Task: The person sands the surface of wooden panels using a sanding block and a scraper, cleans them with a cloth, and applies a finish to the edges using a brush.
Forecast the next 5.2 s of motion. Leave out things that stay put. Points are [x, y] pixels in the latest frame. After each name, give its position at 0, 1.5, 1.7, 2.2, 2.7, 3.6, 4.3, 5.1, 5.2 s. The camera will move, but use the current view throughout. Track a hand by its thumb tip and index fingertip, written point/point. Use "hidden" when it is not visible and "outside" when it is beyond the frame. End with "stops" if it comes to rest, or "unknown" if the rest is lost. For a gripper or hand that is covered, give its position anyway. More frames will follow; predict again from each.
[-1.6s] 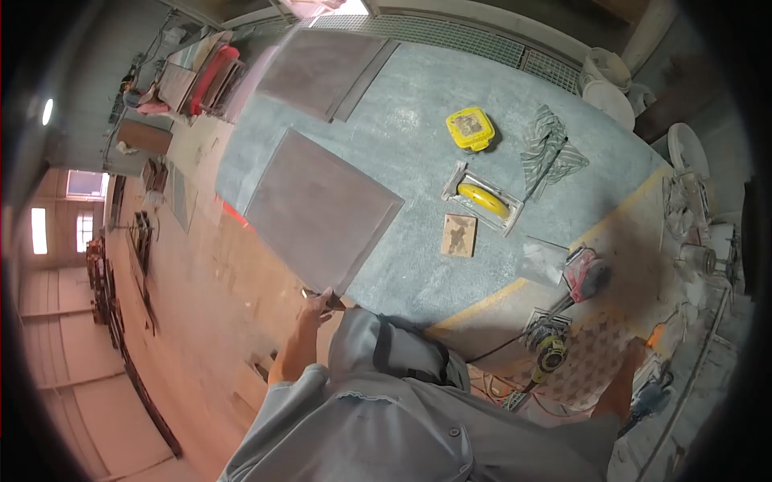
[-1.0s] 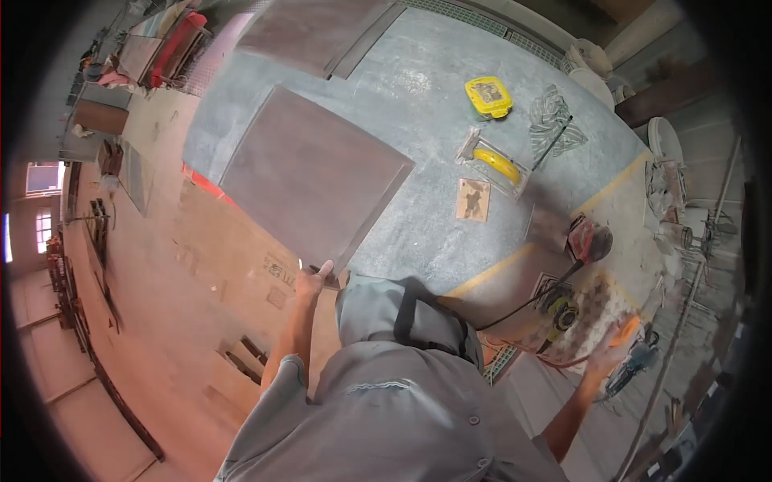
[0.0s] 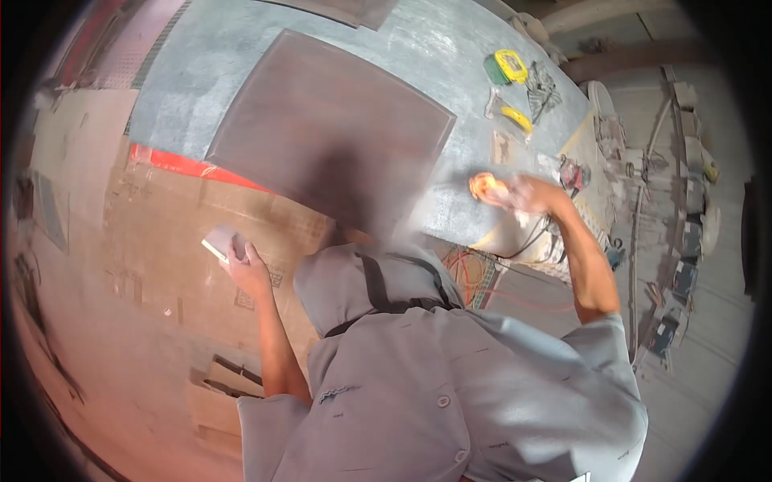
orange air blow gun: [487, 188] [603, 228] [615, 242] [589, 253] stops
white sanding pad: [222, 245] [315, 309] [317, 291] [429, 221] [336, 182] [275, 133] [275, 134] [276, 130] [263, 126]
left hand: [244, 244]/[226, 240] [325, 306]/[323, 304] [323, 295]/[317, 287] [411, 228]/[408, 194] [312, 170]/[317, 151] [293, 103]/[286, 109] [294, 104]/[287, 107] [301, 100]/[292, 102] [288, 94]/[278, 95]
right hand: [489, 194]/[508, 204] [602, 228]/[595, 239] [609, 238]/[608, 243] [500, 239]/[490, 228] [375, 217]/[371, 213] [523, 105]/[523, 101] [522, 91]/[523, 94] [423, 206]/[420, 203] [421, 208]/[414, 208]

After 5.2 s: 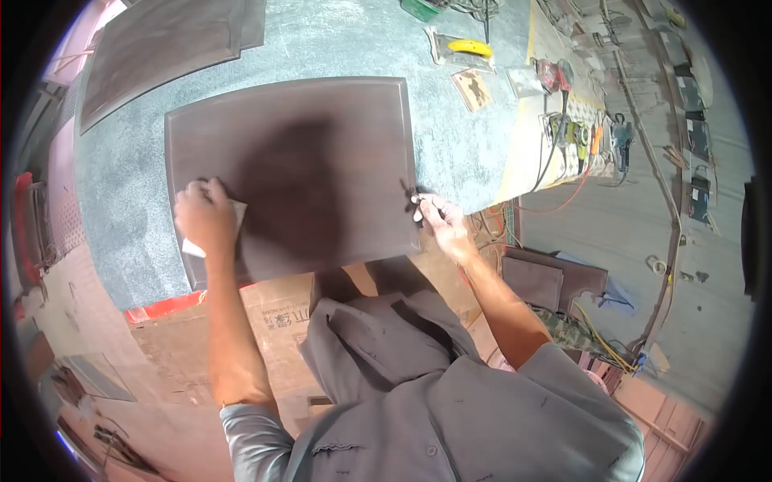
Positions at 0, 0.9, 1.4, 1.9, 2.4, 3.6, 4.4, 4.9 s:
brown wooden panel: [293, 175] [295, 179] [289, 176] [282, 191] [286, 191] [288, 186] stops
white sanding pad: [215, 229] [186, 244] [262, 295] [345, 289] [352, 287] [360, 280] [365, 281] [367, 282]
small metal scraper: [414, 198] [417, 140] [407, 143] [392, 144] [375, 143] [375, 144] [334, 151] [341, 155]
left hand: [213, 182]/[205, 188] [168, 202]/[155, 215] [221, 263]/[207, 289] [309, 252]/[299, 263] [311, 257]/[303, 269] [316, 250]/[310, 263] [324, 254]/[311, 268] [327, 255]/[314, 269]
right hand: [420, 205]/[413, 207] [424, 146]/[415, 147] [413, 144]/[399, 144] [404, 154]/[394, 147] [387, 147]/[375, 146] [392, 147]/[376, 145] [358, 153]/[331, 152] [360, 156]/[339, 158]

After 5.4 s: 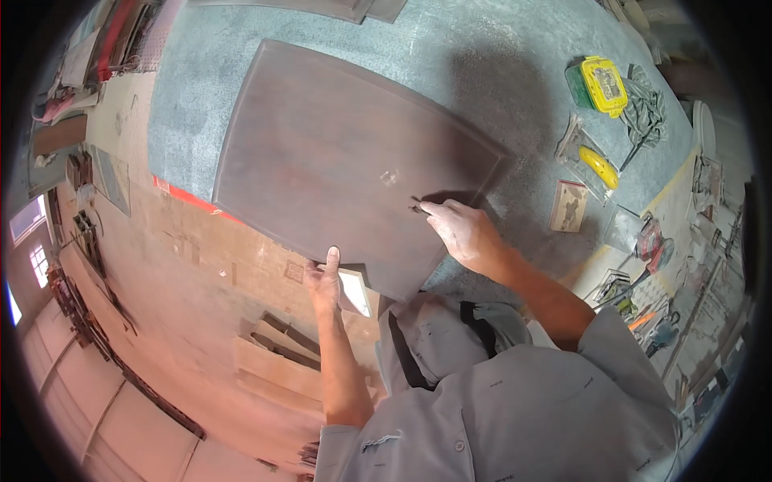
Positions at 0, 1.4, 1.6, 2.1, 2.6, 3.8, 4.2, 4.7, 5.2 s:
brown wooden panel: [356, 163] [355, 161] [354, 159] [347, 165] [337, 166] stops
white sanding pad: [353, 292] [353, 293] [353, 290] [356, 287] [354, 289] [187, 178] [188, 176] stops
small metal scraper: [420, 208] [404, 145] [404, 141] [427, 143] [413, 160] [292, 219] [252, 112] [239, 230] [392, 297]
left hand: [335, 249]/[324, 249] [336, 246]/[323, 249] [336, 245]/[323, 246] [338, 245]/[325, 247] [336, 248]/[331, 250] [195, 132]/[194, 144] [197, 133]/[195, 145] [195, 133]/[196, 143] [195, 128]/[195, 138]
right hand: [433, 220]/[427, 207] [422, 159]/[404, 149] [421, 154]/[400, 144] [444, 155]/[431, 143] [426, 167]/[416, 157] [287, 225]/[292, 232] [248, 129]/[255, 124] [240, 243]/[241, 239] [394, 299]/[388, 299]

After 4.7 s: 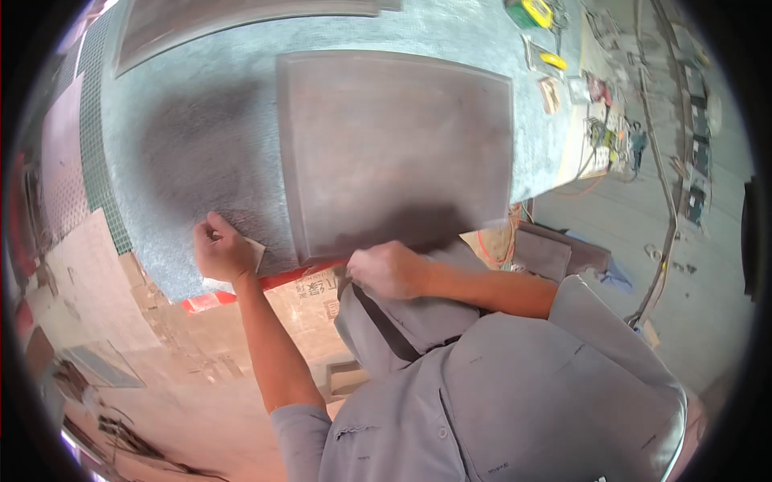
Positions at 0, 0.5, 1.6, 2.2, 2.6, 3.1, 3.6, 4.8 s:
white sanding pad: [236, 265] [232, 261] [260, 222] stops
small metal scraper: [350, 268] [494, 226] [431, 237] [394, 251] [330, 277] [343, 251] [384, 211] [384, 211]
left hand: [212, 213]/[217, 227] [210, 208]/[209, 224] [284, 163]/[256, 180] [264, 154]/[253, 173] [265, 155]/[255, 169] [265, 159]/[257, 180] stops
right hand: [362, 278]/[358, 275] [498, 225]/[490, 231] [440, 245]/[437, 235] [399, 261]/[401, 260] [343, 281]/[339, 273] [355, 254]/[357, 251] [394, 231]/[394, 210] [396, 234]/[387, 211]

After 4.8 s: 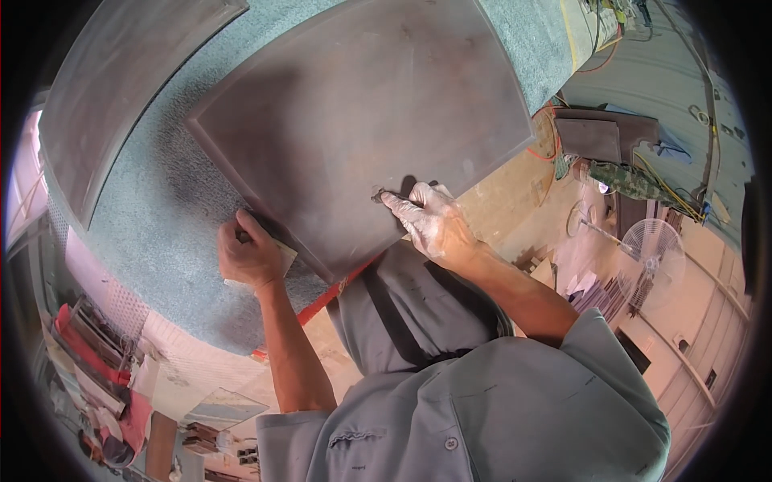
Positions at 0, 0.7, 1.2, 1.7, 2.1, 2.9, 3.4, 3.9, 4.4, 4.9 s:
brown wooden panel: [364, 128] [364, 128] [364, 128] [364, 128] [364, 128] [364, 128] [364, 128] [364, 128] [361, 114] [371, 105]
white sanding pad: [265, 265] [267, 263] [270, 260] [269, 262] [270, 262] [271, 261] [267, 262] [261, 267] [255, 263] [304, 233]
small metal scraper: [382, 196] [386, 193] [350, 185] [326, 254] [331, 254] [332, 166] [336, 173] [392, 200] [523, 96] [486, 116]
left hand: [241, 210]/[246, 232] [243, 211]/[248, 231] [246, 213]/[251, 233] [247, 214]/[251, 232] [247, 212]/[251, 231] [247, 213]/[251, 232] [245, 214]/[251, 232] [238, 214]/[243, 228] [231, 207]/[236, 228] [270, 164]/[269, 188]
right hand: [408, 213]/[385, 196] [412, 214]/[392, 193] [378, 198]/[362, 182] [338, 246]/[340, 243] [341, 257]/[344, 247] [362, 182]/[333, 163] [365, 196]/[336, 167] [411, 218]/[400, 207] [519, 103]/[507, 103] [486, 115]/[476, 125]

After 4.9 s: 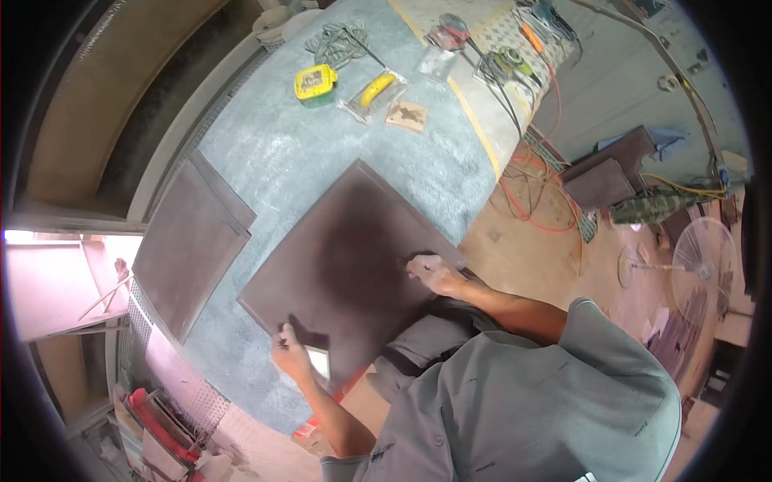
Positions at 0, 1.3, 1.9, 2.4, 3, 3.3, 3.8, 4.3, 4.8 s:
white sanding pad: [314, 360] [350, 301] [352, 303] [374, 302] [404, 289] [409, 284] [303, 382] [242, 335] [243, 335]
tan wooden sanding block: [407, 116] [407, 116] [407, 116] [407, 116] [396, 121] [393, 126] [405, 201] [318, 264] [318, 245]
left hand: [287, 324]/[291, 335] [343, 268]/[329, 292] [340, 266]/[330, 289] [325, 275]/[339, 285] [340, 279]/[370, 273] [395, 285]/[387, 276] [315, 383]/[295, 382] [266, 322]/[242, 326] [268, 324]/[247, 320]
right hand: [409, 264]/[409, 272] [319, 91]/[319, 86] [372, 189]/[364, 176] [403, 227]/[397, 208] [392, 128]/[390, 111] [389, 130]/[393, 116] [403, 214]/[394, 187] [318, 278]/[312, 258] [316, 249]/[316, 222]

